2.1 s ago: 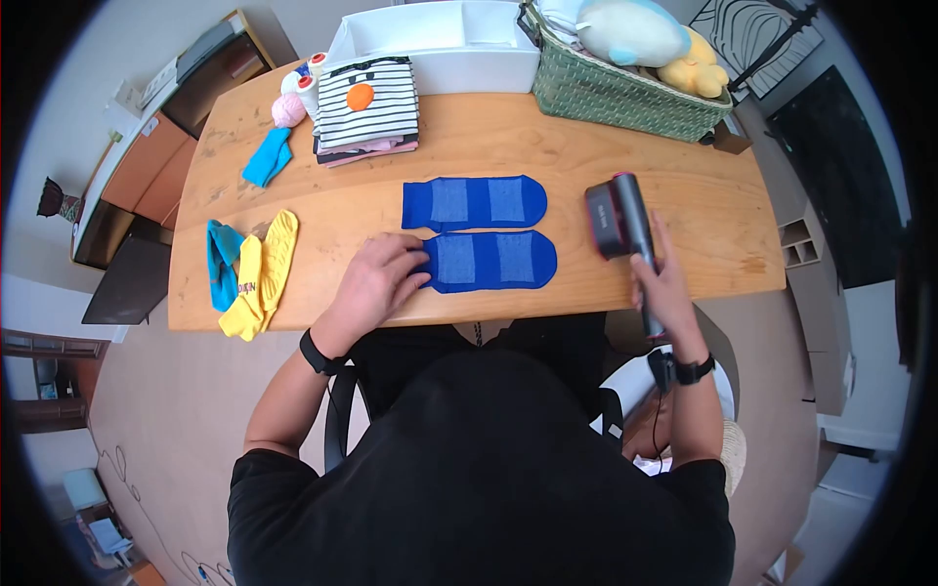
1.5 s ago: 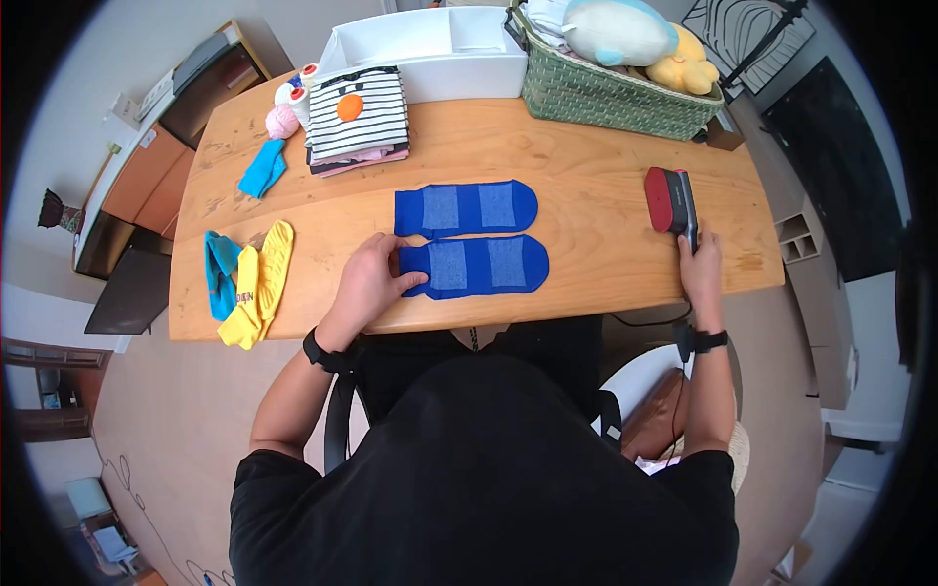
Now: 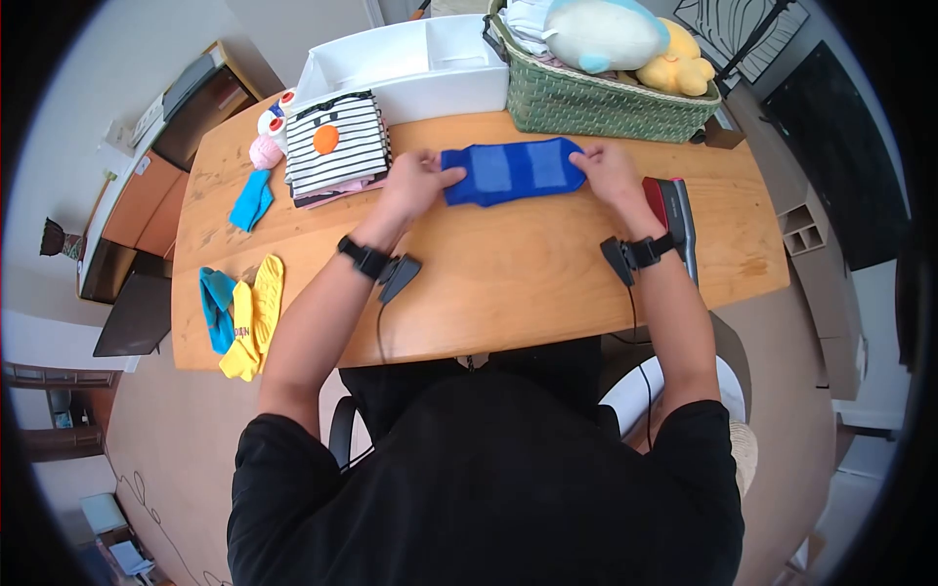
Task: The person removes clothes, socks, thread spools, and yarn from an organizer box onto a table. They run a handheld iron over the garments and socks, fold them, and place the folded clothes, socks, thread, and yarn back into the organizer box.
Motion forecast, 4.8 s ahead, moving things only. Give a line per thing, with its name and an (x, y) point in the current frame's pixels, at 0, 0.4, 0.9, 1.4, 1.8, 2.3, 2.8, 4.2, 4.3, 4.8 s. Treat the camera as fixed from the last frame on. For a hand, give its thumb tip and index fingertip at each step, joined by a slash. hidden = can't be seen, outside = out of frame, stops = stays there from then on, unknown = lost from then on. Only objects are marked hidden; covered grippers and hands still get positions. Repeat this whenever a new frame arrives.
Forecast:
dark blue sock with gray patches: (513, 170) (535, 155) stops
yellow sock with lettering: (267, 302) (267, 302) (267, 290) (473, 297) (451, 319) (421, 312) (448, 306) (462, 294) stops
yellow sock with lettering: (242, 333) (242, 333) (240, 308) (427, 271) (425, 275) (330, 263) stops
left hand: (461, 171)/(447, 169) (464, 197)/(443, 170) (258, 314)/(245, 315) (440, 296)/(442, 280) (412, 295)/(423, 272) (370, 311)/(370, 274) (409, 327)/(409, 308) (437, 369)/(403, 286) (436, 368)/(401, 287) (426, 363)/(398, 315)
right hand: (570, 157)/(581, 162) (589, 173)/(596, 156) (485, 310)/(483, 291) (484, 318)/(481, 269) (464, 353)/(462, 298) (483, 331)/(466, 310) (492, 296)/(491, 282) (500, 342)/(530, 262) (511, 333)/(537, 261) (668, 252)/(681, 227)

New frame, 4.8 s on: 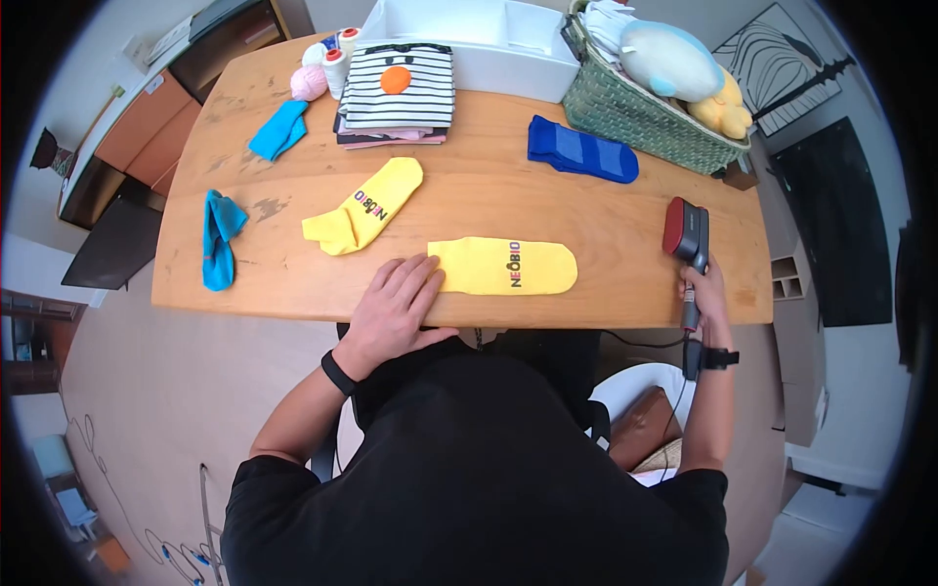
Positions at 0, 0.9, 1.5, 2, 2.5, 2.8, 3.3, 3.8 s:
gray and red handheld iron: (689, 245) (467, 261) (514, 260) (540, 263) (558, 264) (571, 265) (562, 265) (599, 265)
right hand: (681, 266)/(694, 246) (490, 316)/(476, 256) (527, 314)/(524, 251) (549, 314)/(551, 252) (564, 316)/(570, 256) (573, 314)/(583, 256) (564, 316)/(573, 256) (598, 309)/(614, 254)

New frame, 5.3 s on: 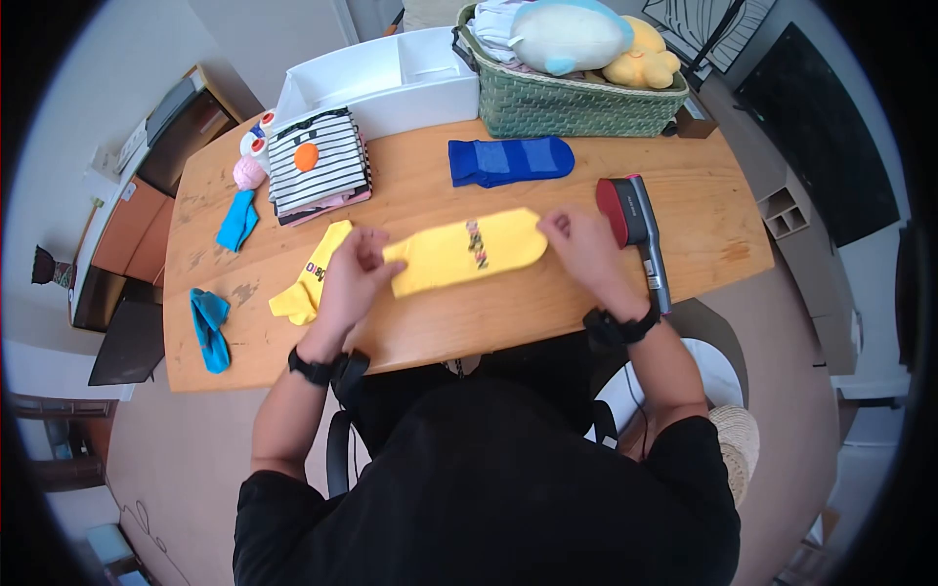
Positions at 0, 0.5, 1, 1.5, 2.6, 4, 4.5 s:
gray and red handheld iron: (633, 223) (633, 223) (633, 223) (633, 223) (633, 223) (549, 241) (397, 307)
yellow sock with lettering: (466, 251) (513, 154) stops
yellow sock with lettering: (315, 275) (315, 275) (324, 276) (410, 279) (461, 289) stops
left hand: (404, 261)/(386, 241) (463, 155)/(448, 136) (306, 294)/(285, 279) (389, 305)/(382, 289) (362, 301)/(364, 292) (419, 370)/(404, 327) (418, 368)/(400, 329)
right hand: (541, 225)/(550, 229) (578, 139)/(583, 140) (588, 250)/(593, 236) (416, 257)/(422, 238) (523, 273)/(527, 260) (571, 291)/(586, 226) (445, 357)/(419, 300)

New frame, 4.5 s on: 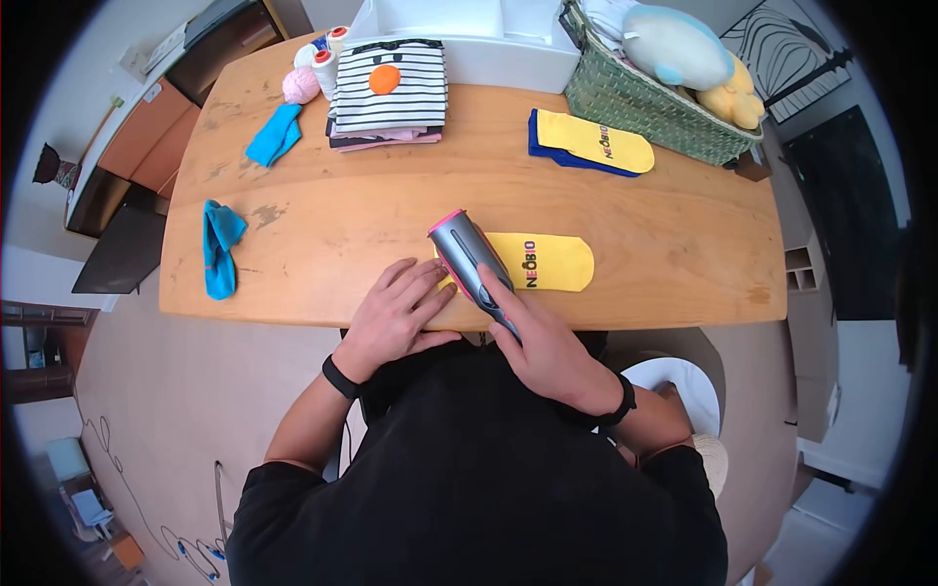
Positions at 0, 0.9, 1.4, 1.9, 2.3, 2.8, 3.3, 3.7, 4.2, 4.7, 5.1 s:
gray and red handheld iron: (473, 267) (545, 255) (566, 255) (593, 261) (602, 263) (625, 256) (704, 236) stops
yellow sock with lettering: (519, 261) (519, 261) (519, 261) (519, 261) (519, 261) (519, 261) (519, 261) (523, 262) (596, 144) stops
turquoise sock: (221, 248) (221, 248) (221, 248) (221, 248) (221, 248) (221, 248) (221, 248) (221, 248) (221, 248) (221, 248) (240, 246)
left hand: (459, 334)/(451, 289) (459, 333)/(447, 288) (458, 334)/(443, 291) (459, 333)/(443, 291) (460, 334)/(445, 291) (459, 334)/(446, 291) (455, 294)/(442, 246) (451, 272)/(441, 248) (532, 131)/(521, 105) (328, 206)/(300, 179) (240, 220)/(231, 210)
right hand: (499, 329)/(489, 264) (554, 314)/(563, 249) (575, 311)/(588, 248) (597, 315)/(614, 253) (606, 317)/(624, 258) (634, 303)/(650, 251) (709, 265)/(724, 251) (603, 266)/(611, 255) (656, 155)/(662, 158) (590, 277)/(596, 263) (567, 277)/(576, 262)

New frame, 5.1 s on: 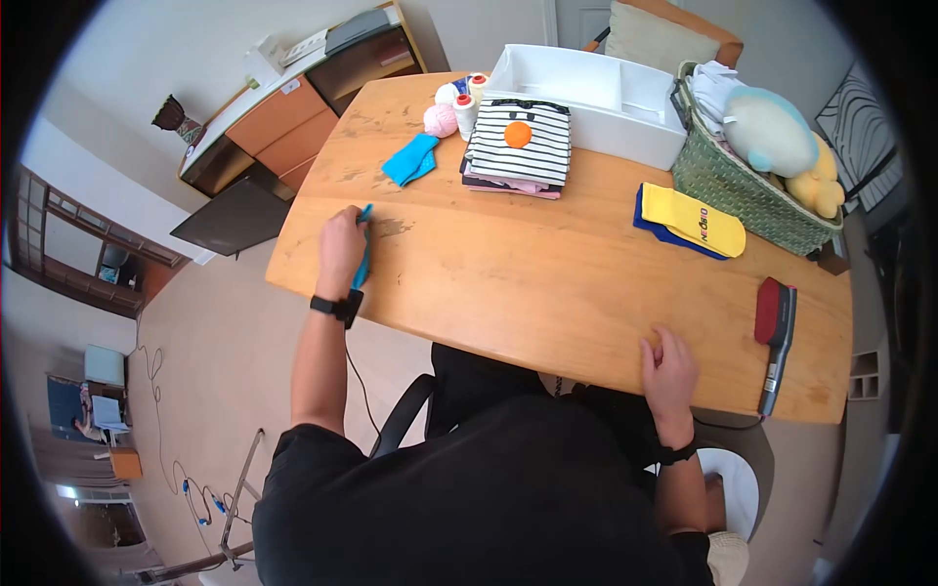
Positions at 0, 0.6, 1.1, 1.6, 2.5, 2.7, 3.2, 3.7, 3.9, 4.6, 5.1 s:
gray and red handheld iron: (777, 324) (777, 324) (777, 324) (777, 324) (771, 326) (724, 318) (555, 302) (581, 301) (584, 303) (614, 307) (636, 310)
turquoise sock: (362, 246) (597, 308) stops
left hand: (367, 224)/(360, 213) (566, 265)/(564, 257) (539, 305)/(530, 285) (563, 391)/(573, 307) (528, 314)/(530, 300) (527, 313)/(529, 300) (525, 313)/(525, 304) stops
right hand: (645, 344)/(656, 331) (624, 324)/(622, 311) (672, 318)/(688, 306) (618, 367)/(660, 306) (760, 362)/(784, 330) (716, 362)/(749, 309) (566, 353)/(564, 297) (582, 349)/(586, 293) (588, 351)/(593, 294) (617, 357)/(628, 301) (636, 357)/(650, 302)

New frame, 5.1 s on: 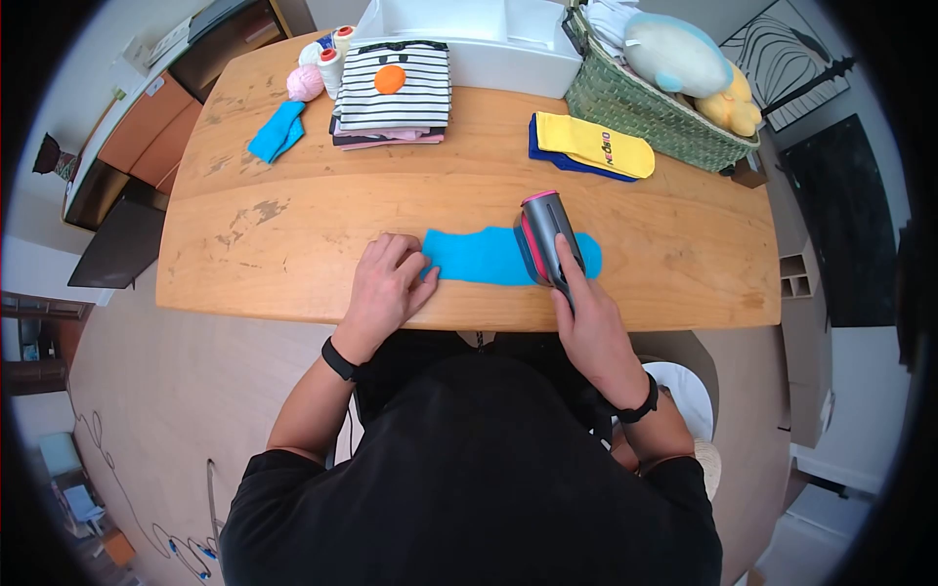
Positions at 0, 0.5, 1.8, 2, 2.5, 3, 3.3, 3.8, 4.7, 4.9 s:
gray and red handheld iron: (550, 246) (581, 251) (714, 243) (722, 243) stops
turquoise sock: (506, 256) (506, 256) (506, 256) (506, 256) (519, 255) (564, 201) (595, 139) stops
turquoise sock: (277, 132) (277, 132) (277, 132) (277, 132) (277, 132) (277, 132) (277, 132) (280, 127) (447, 282) (481, 279)
left hand: (434, 271)/(422, 267) (435, 270)/(424, 265) (435, 269)/(425, 266) (436, 268)/(424, 267) (446, 259)/(430, 238) (489, 183)/(479, 160) (533, 111)/(528, 93) (303, 149)/(282, 136) (426, 249)/(446, 261) (467, 244)/(496, 253)
right hand: (560, 296)/(565, 236) (582, 296)/(596, 238) (712, 264)/(713, 257) (723, 263)/(724, 261) (656, 251)/(663, 242) (640, 192)/(645, 192) (649, 143)/(657, 145) (594, 270)/(601, 260) (470, 302)/(489, 243) (481, 304)/(483, 253)

